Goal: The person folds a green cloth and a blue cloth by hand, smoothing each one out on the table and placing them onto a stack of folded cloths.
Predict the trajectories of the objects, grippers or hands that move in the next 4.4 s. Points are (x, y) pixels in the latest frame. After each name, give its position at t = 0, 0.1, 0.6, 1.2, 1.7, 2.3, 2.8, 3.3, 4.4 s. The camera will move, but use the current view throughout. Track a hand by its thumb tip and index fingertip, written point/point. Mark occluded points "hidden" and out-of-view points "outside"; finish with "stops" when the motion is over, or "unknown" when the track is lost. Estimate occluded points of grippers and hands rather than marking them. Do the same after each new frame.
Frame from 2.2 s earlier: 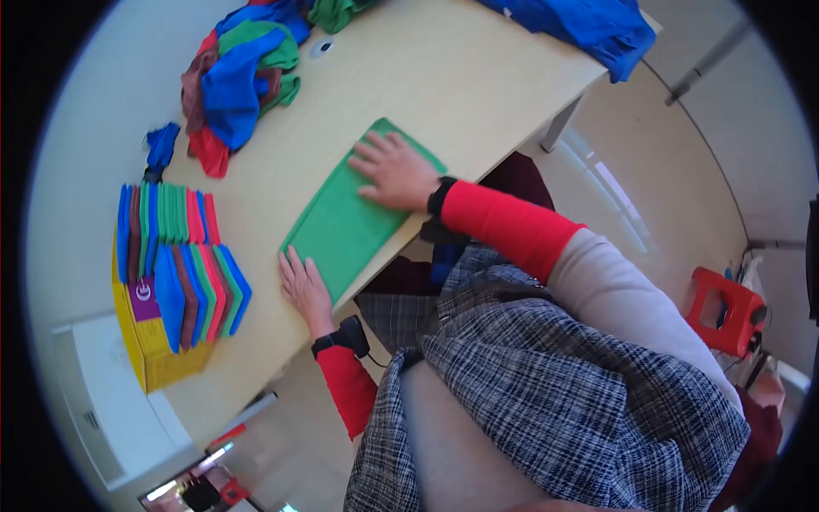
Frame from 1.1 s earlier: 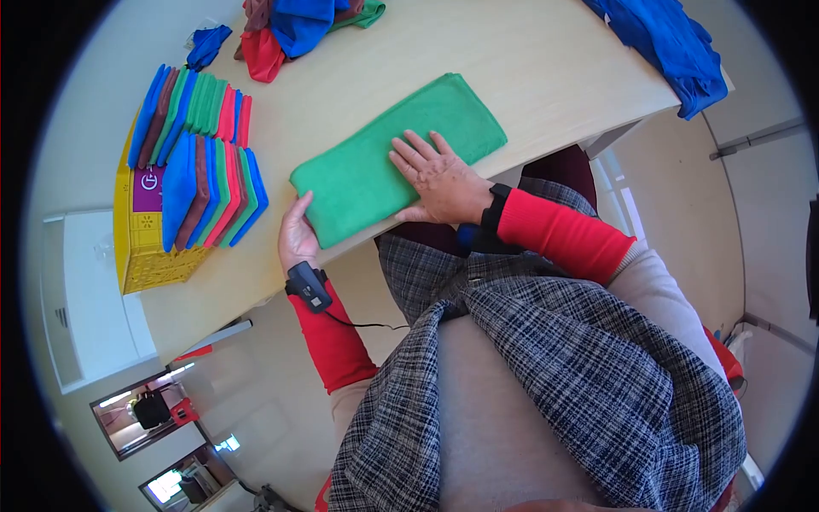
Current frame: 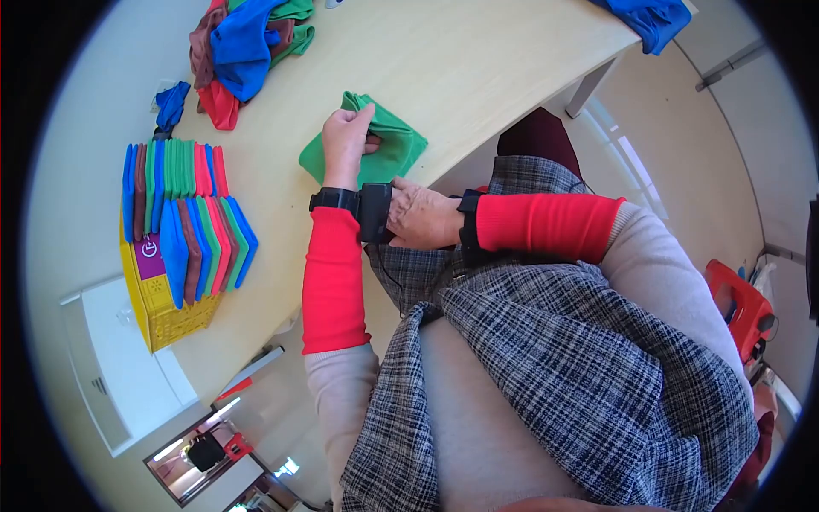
green cloth: (371, 148) (366, 150) (366, 150) (366, 150) (366, 150) (366, 150) (366, 150) (373, 153) (357, 169)
left hand: (373, 106)/(367, 118) (363, 111)/(359, 123) (354, 169)/(334, 150) (368, 176)/(341, 152) (354, 175)/(325, 159) (353, 174)/(324, 161) (349, 176)/(321, 162) (335, 161)/(314, 146) (337, 185)/(308, 187)
right hand: (400, 248)/(385, 213) (401, 247)/(382, 213) (395, 227)/(370, 208) (329, 188)/(324, 160) (341, 149)/(337, 120) (333, 186)/(327, 155) (368, 131)/(359, 104) (326, 164)/(319, 139) (365, 174)/(349, 155)

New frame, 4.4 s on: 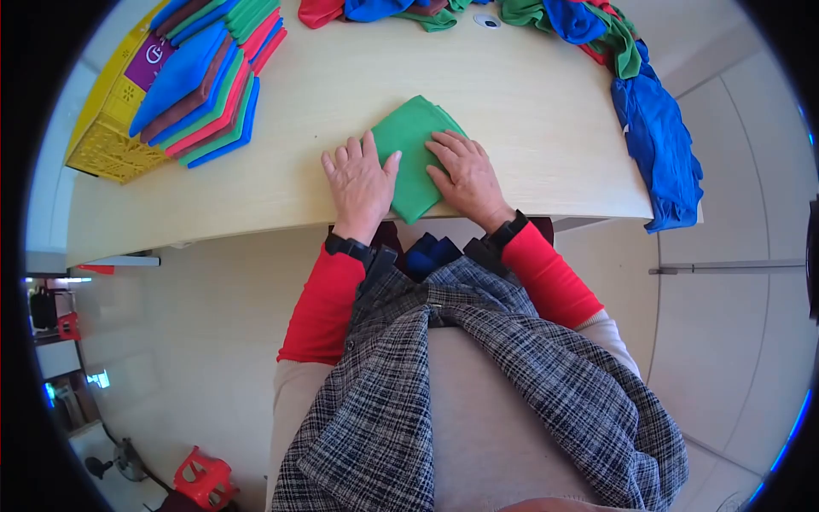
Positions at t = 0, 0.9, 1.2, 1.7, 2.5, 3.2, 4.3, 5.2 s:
green cloth: (412, 157) (433, 161) (433, 161) (429, 162) (418, 151) stops
left hand: (395, 156)/(366, 135) (445, 161)/(431, 126) (441, 154)/(423, 119) (423, 210)/(427, 166) (411, 170)/(399, 133) (391, 172)/(374, 139) (409, 168)/(400, 135) (413, 150)/(397, 119)
right hand: (433, 169)/(432, 144) (433, 159)/(445, 124) (438, 150)/(452, 116) (438, 155)/(465, 124) (406, 150)/(414, 117) (420, 144)/(424, 113) (409, 151)/(417, 118) (425, 146)/(434, 115)

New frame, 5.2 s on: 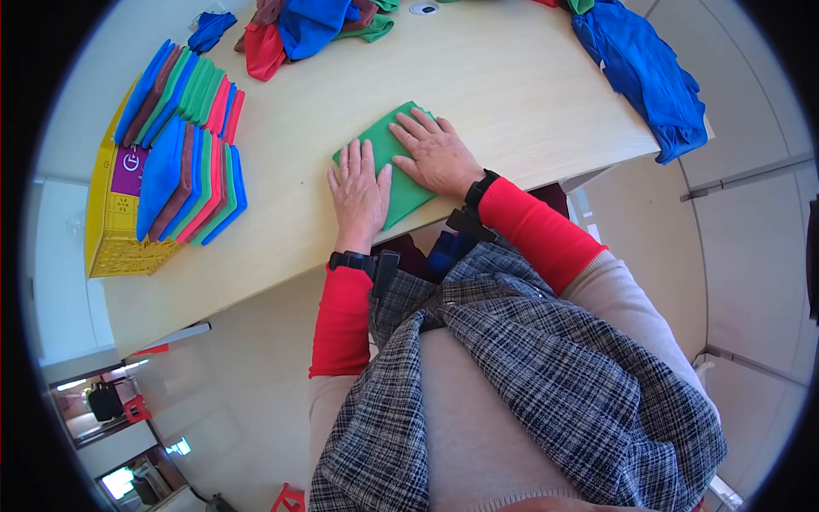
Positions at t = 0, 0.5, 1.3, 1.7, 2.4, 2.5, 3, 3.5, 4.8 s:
left hand: (388, 168)/(363, 144) (375, 182)/(351, 161) (404, 151)/(379, 128) (394, 149)/(367, 127) (391, 166)/(373, 140) (392, 165)/(374, 139) (407, 206)/(396, 175) (342, 199)/(341, 177) (371, 200)/(338, 175)
right hand: (397, 160)/(396, 126) (416, 184)/(418, 160) (402, 154)/(405, 117) (411, 144)/(421, 108) (395, 170)/(403, 133) (401, 164)/(408, 126) (420, 141)/(425, 107) (439, 190)/(442, 158) (385, 152)/(385, 122)

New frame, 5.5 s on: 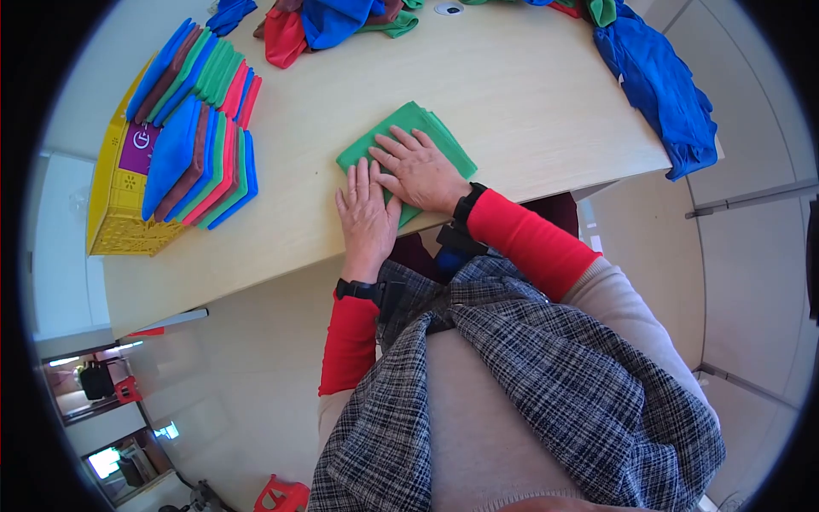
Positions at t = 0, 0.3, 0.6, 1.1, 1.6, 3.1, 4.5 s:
green cloth: (403, 164) (403, 164) (403, 164) (367, 249) (217, 212) (159, 156) (159, 156)
blue cloth: (334, 20) (334, 20) (334, 20) (334, 20) (334, 20) (334, 20) (427, 141)
left hand: (398, 193)/(371, 163) (398, 195)/(371, 165) (383, 206)/(359, 180) (341, 268)/(353, 249) (173, 229)/(183, 207) (319, 33)/(324, 37) (393, 233)/(424, 209)
right hand: (380, 179)/(376, 147) (389, 167)/(388, 133) (407, 150)/(416, 115) (374, 234)/(362, 195) (440, 192)/(431, 169) (548, 145)/(552, 116) (543, 147)/(543, 129)

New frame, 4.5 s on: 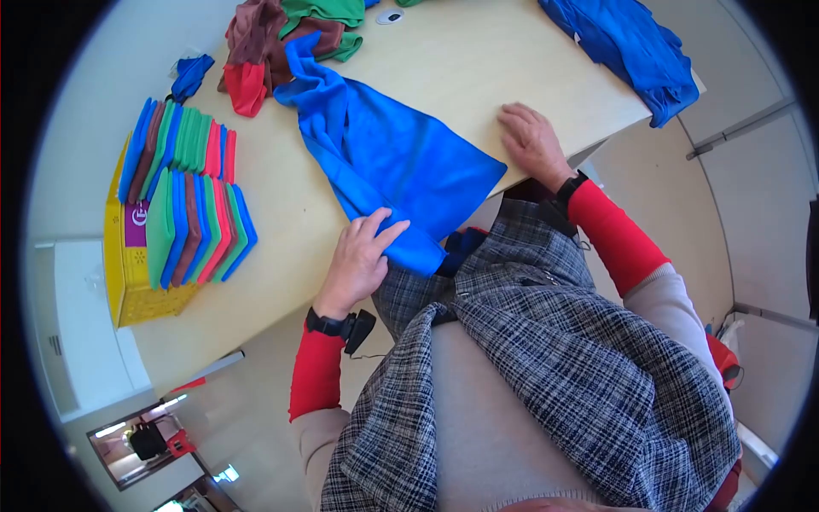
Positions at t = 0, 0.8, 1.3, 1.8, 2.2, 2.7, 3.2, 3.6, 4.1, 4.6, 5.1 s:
blue cloth: (390, 160) (385, 158) (366, 149) (466, 97) (429, 95) (357, 33) (406, 146) (401, 154) (407, 185) (407, 186) (393, 137)
left hand: (380, 254)/(401, 226) (357, 204)/(362, 201) (344, 201)/(344, 199) (293, 189)/(291, 186) (220, 176)/(215, 180) (149, 178)/(147, 175) (269, 263)/(270, 255) (273, 198)/(279, 190) (354, 158)/(339, 131) (358, 163)/(346, 133) (435, 244)/(426, 231)
right hand: (507, 133)/(503, 115) (403, 238)/(412, 224) (442, 165)/(450, 164) outside outside outside (601, 107)/(596, 103) (504, 81)/(493, 76) (370, 166)/(339, 153) (374, 172)/(339, 163) (344, 83)/(333, 74)

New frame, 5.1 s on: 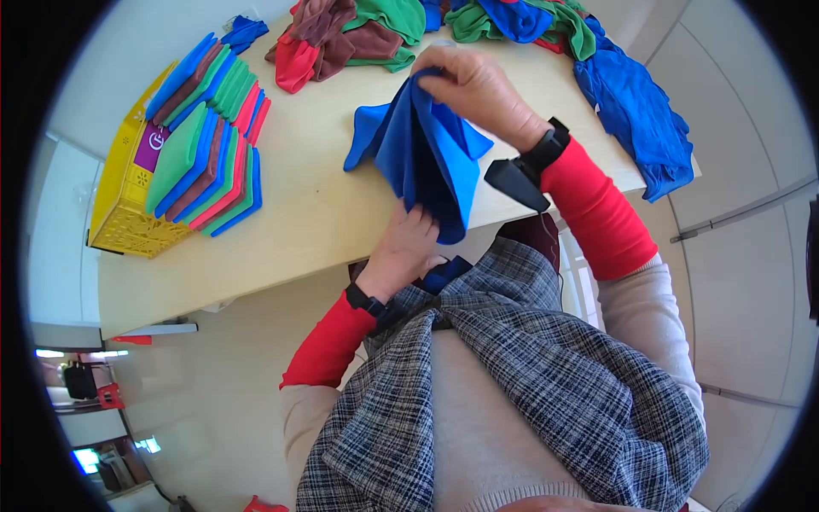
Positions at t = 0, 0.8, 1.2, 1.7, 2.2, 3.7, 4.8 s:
blue cloth: (425, 147) (423, 121) (425, 100) (364, 150) (426, 162) (415, 167) (411, 132)
left hand: (437, 248)/(433, 233) (236, 149)/(222, 144) (234, 129)/(226, 110) (228, 31)/(227, 29) (397, 189)/(394, 170) (364, 248)/(359, 236) (243, 106)/(244, 106)
right hand: (420, 83)/(413, 72) (553, 3)/(548, 2) (555, 18)/(553, 14) (485, 150)/(474, 147) (508, 184)/(510, 183) (518, 157)/(511, 153) (538, 41)/(534, 39)

